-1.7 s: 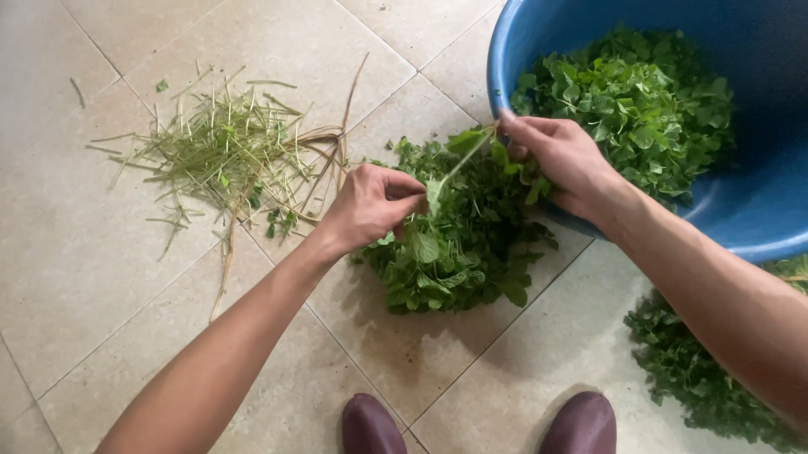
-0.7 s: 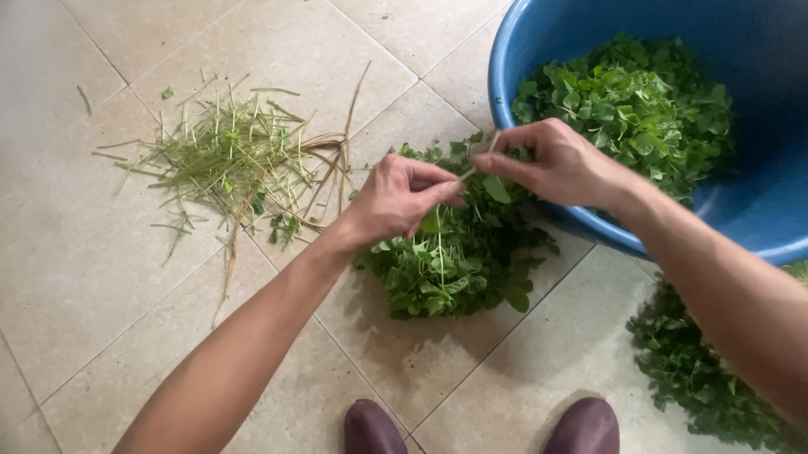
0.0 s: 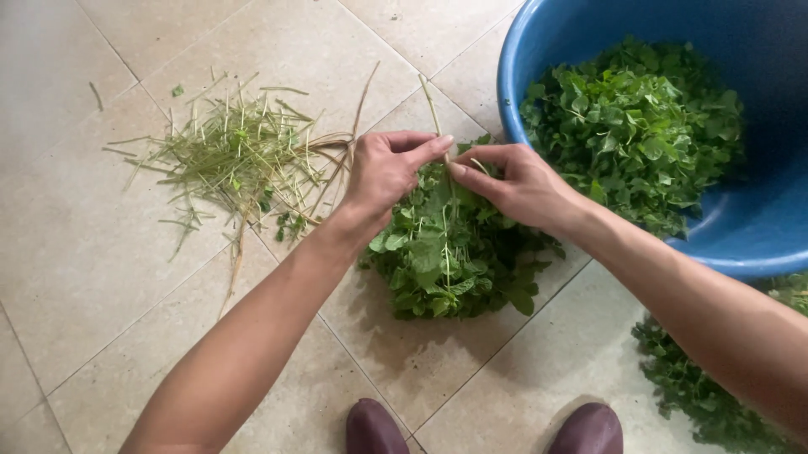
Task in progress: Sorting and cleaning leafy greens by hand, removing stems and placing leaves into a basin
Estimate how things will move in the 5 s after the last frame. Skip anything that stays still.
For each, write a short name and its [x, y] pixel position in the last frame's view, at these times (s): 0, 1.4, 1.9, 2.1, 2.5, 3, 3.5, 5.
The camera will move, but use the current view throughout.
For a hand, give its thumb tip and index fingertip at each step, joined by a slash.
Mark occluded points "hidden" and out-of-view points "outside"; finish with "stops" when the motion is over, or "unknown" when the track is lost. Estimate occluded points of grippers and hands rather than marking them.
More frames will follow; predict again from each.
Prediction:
handful of picked green leaves: [508, 202] [515, 187] [497, 190] [498, 190] [509, 192] [500, 193] [504, 181] [529, 218]
long-stemmed green sprig: [446, 170] [418, 156] [446, 159] [447, 149] [429, 127] [438, 124] [423, 118] hidden
left hand: [450, 136]/[443, 138] [414, 111]/[400, 117] [454, 149]/[449, 139] [450, 142]/[444, 130] [443, 135]/[429, 126] [453, 137]/[443, 130] [442, 138]/[429, 137] [462, 243]/[457, 245]
right hand: [450, 178]/[444, 180] [479, 150]/[476, 165] [451, 181]/[448, 181] [456, 170]/[455, 169] [458, 143]/[459, 163] [457, 166]/[458, 162] [463, 170]/[471, 163] [478, 181]/[480, 190]

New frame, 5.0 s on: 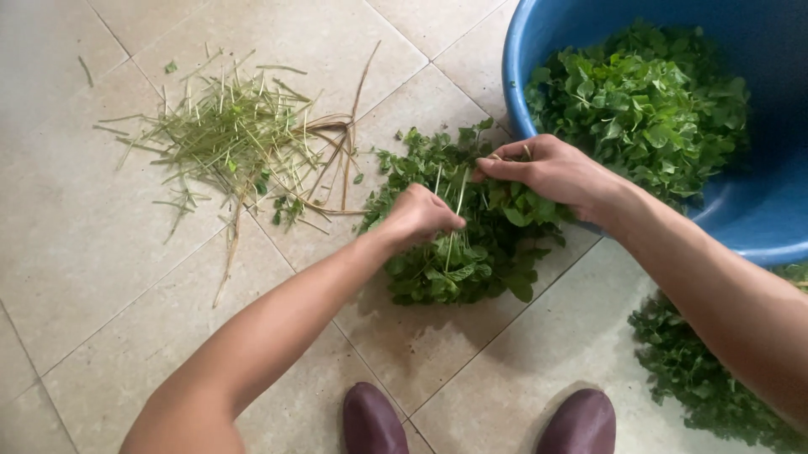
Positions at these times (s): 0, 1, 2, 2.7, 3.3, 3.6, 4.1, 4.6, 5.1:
handful of picked green leaves: [530, 202] [520, 184] [508, 196] [527, 181] [528, 179] [521, 176] [512, 187] [521, 159] [508, 191]
thin-stemmed green sprig: [457, 221] [455, 145] [449, 123] hidden hidden hidden hidden hidden hidden
thick sprig with leaves at both ends: hidden hidden hidden hidden [448, 156] [448, 160] [468, 155] [440, 149] [461, 149]
left hand: [461, 228]/[455, 230] [466, 119]/[447, 116] [451, 96]/[433, 102] [439, 192]/[432, 190] [471, 124]/[460, 116] [453, 105]/[440, 100] [474, 110]/[454, 110] [438, 100]/[435, 100] [455, 96]/[454, 95]
right hand: [479, 163]/[481, 172] [482, 127]/[487, 148] [460, 143]/[455, 147] [508, 137]/[506, 144] [499, 130]/[501, 139] [469, 126]/[471, 113] [475, 153]/[470, 144] [491, 105]/[486, 120] [465, 142]/[459, 138]

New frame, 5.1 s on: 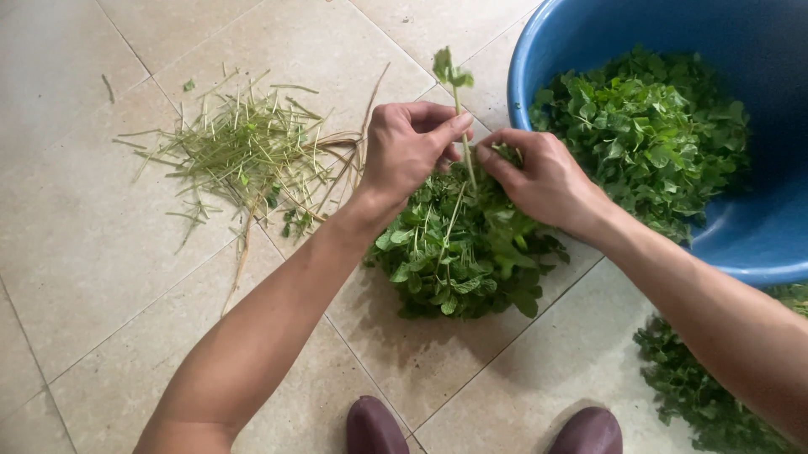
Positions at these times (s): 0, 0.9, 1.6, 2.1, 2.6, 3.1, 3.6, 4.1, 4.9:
handful of picked green leaves: [515, 208] [519, 194] [532, 189] [522, 199] [519, 185] [520, 195] [492, 210] [492, 207] [505, 196]
thick sprig with leaves at both ends: [470, 166] [435, 149] [433, 166] [389, 163] [405, 158] [352, 158] [347, 156] [438, 137] [450, 115]
left hand: [466, 117]/[464, 116] [415, 89]/[412, 92] [504, 158]/[498, 147] [445, 105]/[436, 111] [470, 119]/[460, 125] [404, 109]/[394, 110] [330, 91]/[374, 118] [447, 122]/[440, 116] [460, 134]/[449, 125]
right hand: [474, 160]/[468, 156] [482, 164]/[481, 161] [482, 135]/[488, 132] [479, 160]/[474, 162] [474, 136]/[469, 147] [487, 151]/[485, 154] [443, 184]/[442, 178] [455, 177]/[453, 168] [478, 168]/[477, 169]

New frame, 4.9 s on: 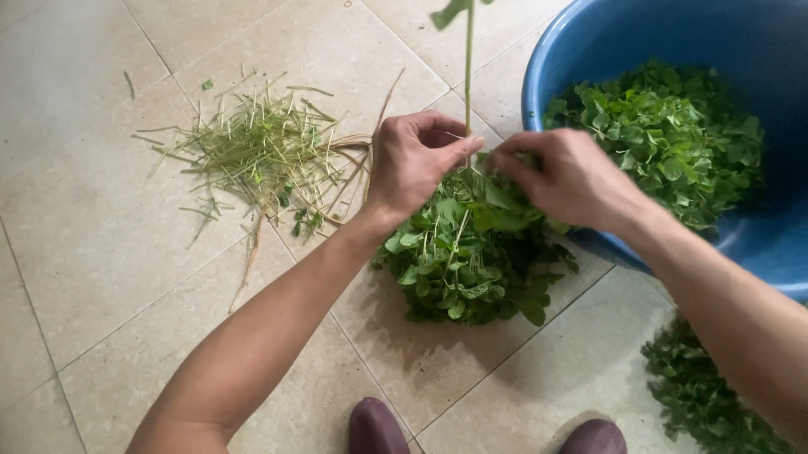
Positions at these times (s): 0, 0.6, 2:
handful of picked green leaves: [520, 202] [517, 202] [541, 182]
thick sprig with leaves at both ends: [468, 120] [447, 113] [395, 91]
left hand: [479, 139]/[467, 130] [477, 131]/[469, 130] [441, 113]/[441, 103]
right hand: [494, 173]/[493, 174] [498, 168]/[490, 160] [530, 112]/[522, 142]

